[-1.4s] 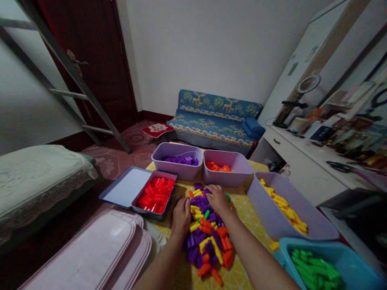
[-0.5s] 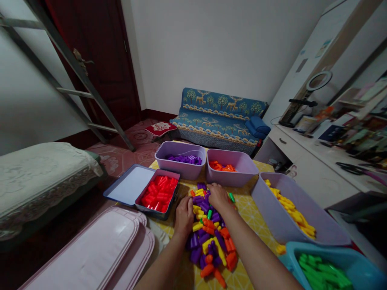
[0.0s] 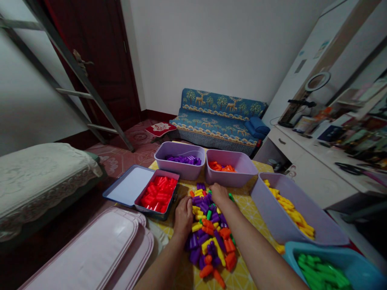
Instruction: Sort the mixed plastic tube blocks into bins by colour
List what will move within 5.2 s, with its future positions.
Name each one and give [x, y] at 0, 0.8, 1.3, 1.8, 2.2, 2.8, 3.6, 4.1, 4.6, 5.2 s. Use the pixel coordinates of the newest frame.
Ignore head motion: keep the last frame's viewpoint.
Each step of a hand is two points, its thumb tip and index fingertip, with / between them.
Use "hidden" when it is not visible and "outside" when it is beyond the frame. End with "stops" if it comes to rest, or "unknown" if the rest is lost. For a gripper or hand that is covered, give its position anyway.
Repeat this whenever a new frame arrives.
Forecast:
green tube block: [231, 197] [227, 198] [230, 196] [219, 209] [222, 211] [250, 206] hidden hidden hidden hidden
orange tube block: hidden hidden hidden hidden hidden [237, 218] [237, 218] [238, 216] [243, 208] [229, 165]
right hand: [214, 191]/[210, 192] [221, 198]/[220, 203] [233, 199]/[230, 198] [216, 210]/[214, 206] [237, 200]/[223, 204] [250, 209]/[251, 208] [246, 213]/[245, 208] [237, 220]/[236, 212] [232, 206]/[238, 206] [221, 168]/[226, 167]

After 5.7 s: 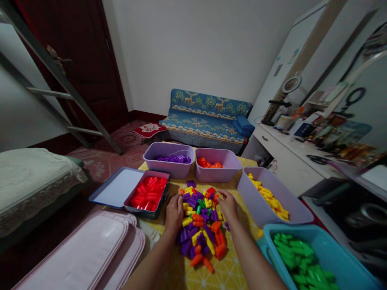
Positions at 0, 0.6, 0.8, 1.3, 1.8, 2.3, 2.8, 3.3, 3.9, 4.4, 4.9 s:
orange tube block: [216, 197] [213, 201] [213, 201] [223, 196] [218, 190] [214, 166] hidden hidden hidden hidden hidden
purple tube block: hidden hidden hidden hidden hidden hidden [229, 225] [220, 222] stops
left hand: [180, 198]/[184, 196] [180, 198]/[183, 196] [180, 198]/[183, 196] [180, 198]/[183, 195] [180, 198]/[183, 196] [180, 198]/[183, 195] [180, 198]/[184, 196] [179, 197]/[183, 196] [179, 197]/[183, 196] [188, 193]/[191, 189] [208, 203]/[209, 195]
right hand: [219, 198]/[218, 191] [218, 204]/[217, 198] [214, 205]/[212, 197] [223, 197]/[220, 199] [220, 190]/[219, 193] [213, 167]/[216, 168] [237, 206]/[235, 203] [230, 212]/[225, 203] [227, 211]/[227, 200] [230, 211]/[228, 202] [231, 211]/[228, 202]

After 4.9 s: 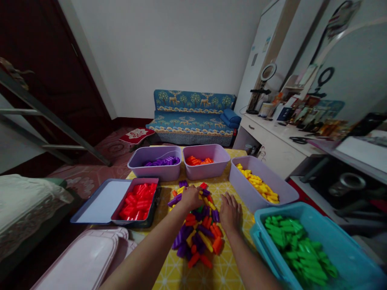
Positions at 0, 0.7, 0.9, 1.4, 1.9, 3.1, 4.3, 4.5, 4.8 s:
yellow tube block: [199, 191] [200, 190] [201, 191] [243, 171] hidden hidden hidden hidden hidden
purple tube block: hidden [174, 200] [174, 200] [174, 200] [174, 200] [173, 203] [160, 164] hidden hidden
left hand: [201, 200]/[202, 192] [201, 196]/[205, 188] [204, 191]/[204, 188] [249, 175]/[244, 168] [197, 191]/[200, 185] [177, 201]/[176, 197] [159, 157]/[158, 153] [168, 167]/[169, 163] [184, 188]/[184, 180]

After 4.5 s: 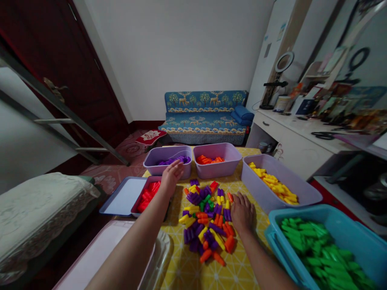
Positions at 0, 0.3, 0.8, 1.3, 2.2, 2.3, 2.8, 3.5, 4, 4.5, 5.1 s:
purple tube block: hidden hidden hidden hidden [195, 198] [195, 196] [191, 190] [181, 158] hidden hidden hidden
left hand: [180, 166]/[180, 162] [195, 186]/[195, 179] [207, 191]/[210, 189] [208, 210]/[221, 203] [191, 202]/[196, 193] [194, 200]/[197, 192] [195, 192]/[194, 190] [184, 159]/[182, 156] [207, 243]/[192, 218] [205, 222]/[203, 202] [191, 205]/[187, 197]

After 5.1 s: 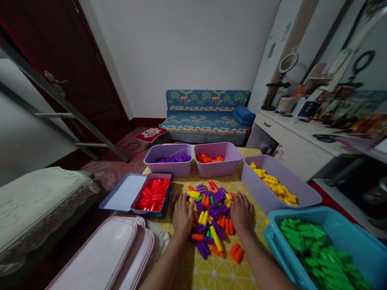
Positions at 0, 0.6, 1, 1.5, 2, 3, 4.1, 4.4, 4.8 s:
yellow tube block: hidden [228, 203] [228, 203] [230, 204] [229, 205] [251, 175] hidden hidden hidden
left hand: [191, 203]/[187, 195] [192, 201]/[193, 194] [194, 201]/[196, 197] [191, 200]/[195, 197] [192, 200]/[195, 197] [192, 200]/[195, 197] [192, 200]/[196, 198] [192, 200]/[196, 197] [190, 199]/[192, 195]
right hand: [235, 202]/[232, 194] [234, 201]/[232, 195] [234, 206]/[225, 197] [231, 204]/[227, 200] [230, 206]/[226, 204] [256, 170]/[254, 173] [209, 202]/[205, 194] [226, 195]/[224, 192] [221, 192]/[217, 190]

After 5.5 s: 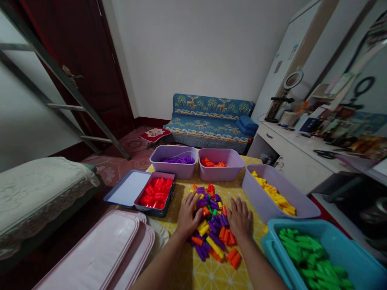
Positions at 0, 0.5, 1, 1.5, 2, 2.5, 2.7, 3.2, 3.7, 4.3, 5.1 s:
purple tube block: [201, 204] [197, 207] [187, 174] hidden hidden hidden hidden hidden hidden hidden hidden
yellow tube block: hidden hidden [191, 204] [191, 204] [191, 204] [193, 207] [191, 211] [187, 207] [187, 200] [193, 193] [273, 180]
left hand: [198, 208]/[199, 196] [200, 207]/[202, 204] [189, 173]/[187, 170] [190, 168]/[185, 160] [187, 222]/[190, 205] [192, 211]/[193, 199] [192, 210]/[194, 204] [191, 205]/[190, 200] [191, 210]/[195, 201] [195, 194]/[192, 191] [273, 172]/[267, 163]

